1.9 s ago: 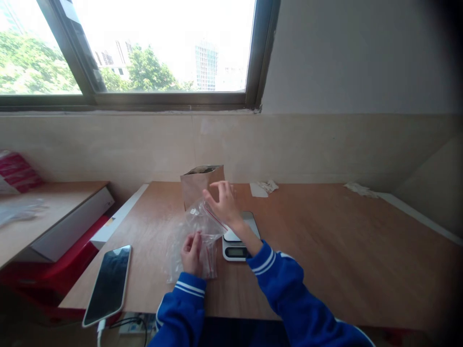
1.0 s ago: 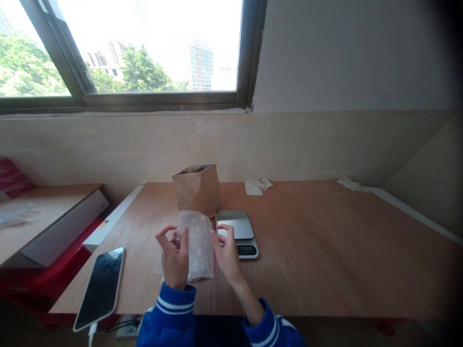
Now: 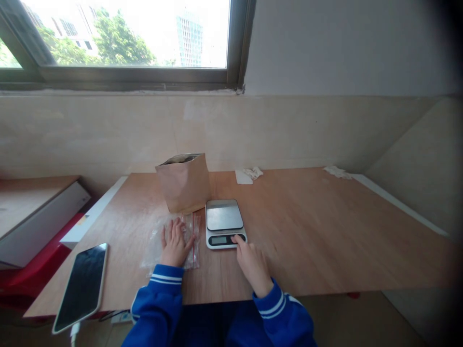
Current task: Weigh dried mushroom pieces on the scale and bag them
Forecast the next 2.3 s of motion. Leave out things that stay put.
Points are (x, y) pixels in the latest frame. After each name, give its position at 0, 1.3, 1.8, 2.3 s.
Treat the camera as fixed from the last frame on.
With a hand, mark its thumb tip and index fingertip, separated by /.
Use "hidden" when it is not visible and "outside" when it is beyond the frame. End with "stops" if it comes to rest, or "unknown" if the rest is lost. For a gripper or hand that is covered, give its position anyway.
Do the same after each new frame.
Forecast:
left hand: (192, 235)/(186, 224) (190, 153)/(192, 154) (197, 166)/(196, 168) unknown
right hand: (241, 245)/(231, 241) (278, 225)/(272, 222) stops

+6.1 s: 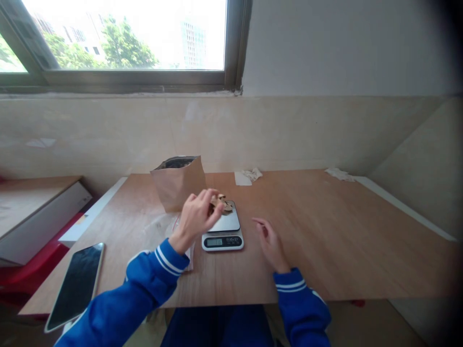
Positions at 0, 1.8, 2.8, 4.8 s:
clear zip bag with red seal: (163, 234) (163, 234) (193, 232) (187, 226)
dried mushroom pieces: (227, 208) (227, 208) (227, 208) (198, 211)
dried mushroom pieces: (218, 201) (220, 218) (220, 218) hidden
left hand: (220, 202)/(218, 196) (175, 243)/(175, 237) (173, 242)/(172, 238) (174, 221)/(178, 216)

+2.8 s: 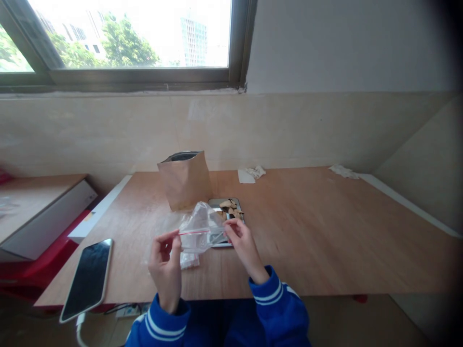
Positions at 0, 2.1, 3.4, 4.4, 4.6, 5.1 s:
clear zip bag with red seal: (202, 228) (195, 222) (196, 223) (222, 247) (224, 250) (229, 250)
dried mushroom pieces: (229, 204) (205, 208) (201, 225) (221, 249) (224, 252) (227, 253)
left hand: (181, 239)/(180, 234) (180, 218)/(184, 213) (180, 229)/(185, 217) (196, 224)/(201, 228) (198, 231)/(205, 231) (204, 234)/(203, 233)
right hand: (222, 227)/(221, 228) (213, 203)/(214, 197) (210, 230)/(207, 221) (250, 227)/(241, 235) (250, 232)/(243, 230) (254, 232)/(249, 230)

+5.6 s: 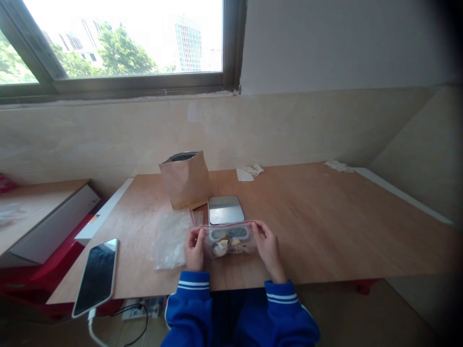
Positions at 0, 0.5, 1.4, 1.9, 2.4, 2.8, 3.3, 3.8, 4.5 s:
left hand: (204, 230)/(204, 230) (206, 231)/(206, 232) (212, 230)/(211, 231) (212, 230)/(211, 232) (212, 232)/(212, 231) (213, 233)/(214, 232) (213, 233)/(214, 234) (217, 236)/(215, 232) (218, 237)/(217, 236)
right hand: (253, 225)/(249, 224) (246, 227)/(246, 226) (243, 228)/(241, 226) (244, 228)/(242, 227) (241, 230)/(238, 226) (238, 231)/(237, 230) (239, 230)/(238, 230) (234, 234)/(234, 233) (232, 236)/(230, 235)

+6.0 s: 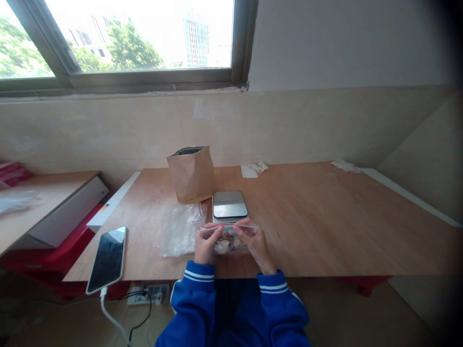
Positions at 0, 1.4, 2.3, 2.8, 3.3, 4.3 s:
brown paper pouch with red label: (192, 174) (192, 174) (192, 174) (192, 174) (193, 184) (195, 207)
clear zip bag with red seal: (229, 240) (231, 240) (287, 212) (286, 213) (278, 207) (270, 195)
dried mushroom pieces: (229, 244) (230, 245) (284, 216) (283, 217) (276, 207) (271, 196)
left hand: (224, 228)/(223, 228) (229, 229)/(226, 233) (175, 198)/(175, 195) unknown
right hand: (235, 228)/(235, 230) (233, 229)/(233, 231) (294, 202)/(291, 211) (300, 201)/(309, 199) (271, 209)/(278, 199) (195, 217)/(188, 215)

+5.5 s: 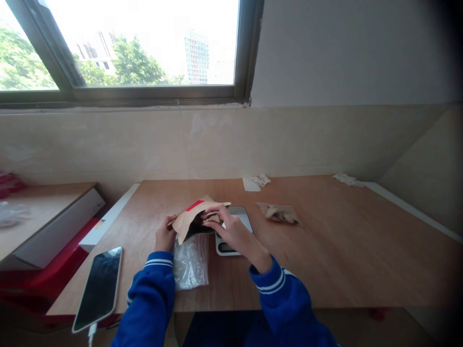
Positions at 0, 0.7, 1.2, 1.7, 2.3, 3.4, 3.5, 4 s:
dried mushroom slice: (211, 218) (233, 220) stops
clump of dried mushroom slices: hidden hidden hidden hidden (209, 231) (233, 212) (238, 212) (246, 220)
right hand: (208, 223)/(207, 213) (236, 208)/(239, 200) (209, 223)/(202, 217) (206, 226)/(197, 214) (205, 237)/(209, 219) (233, 220)/(243, 215) (236, 219)/(247, 215) (244, 223)/(250, 220)

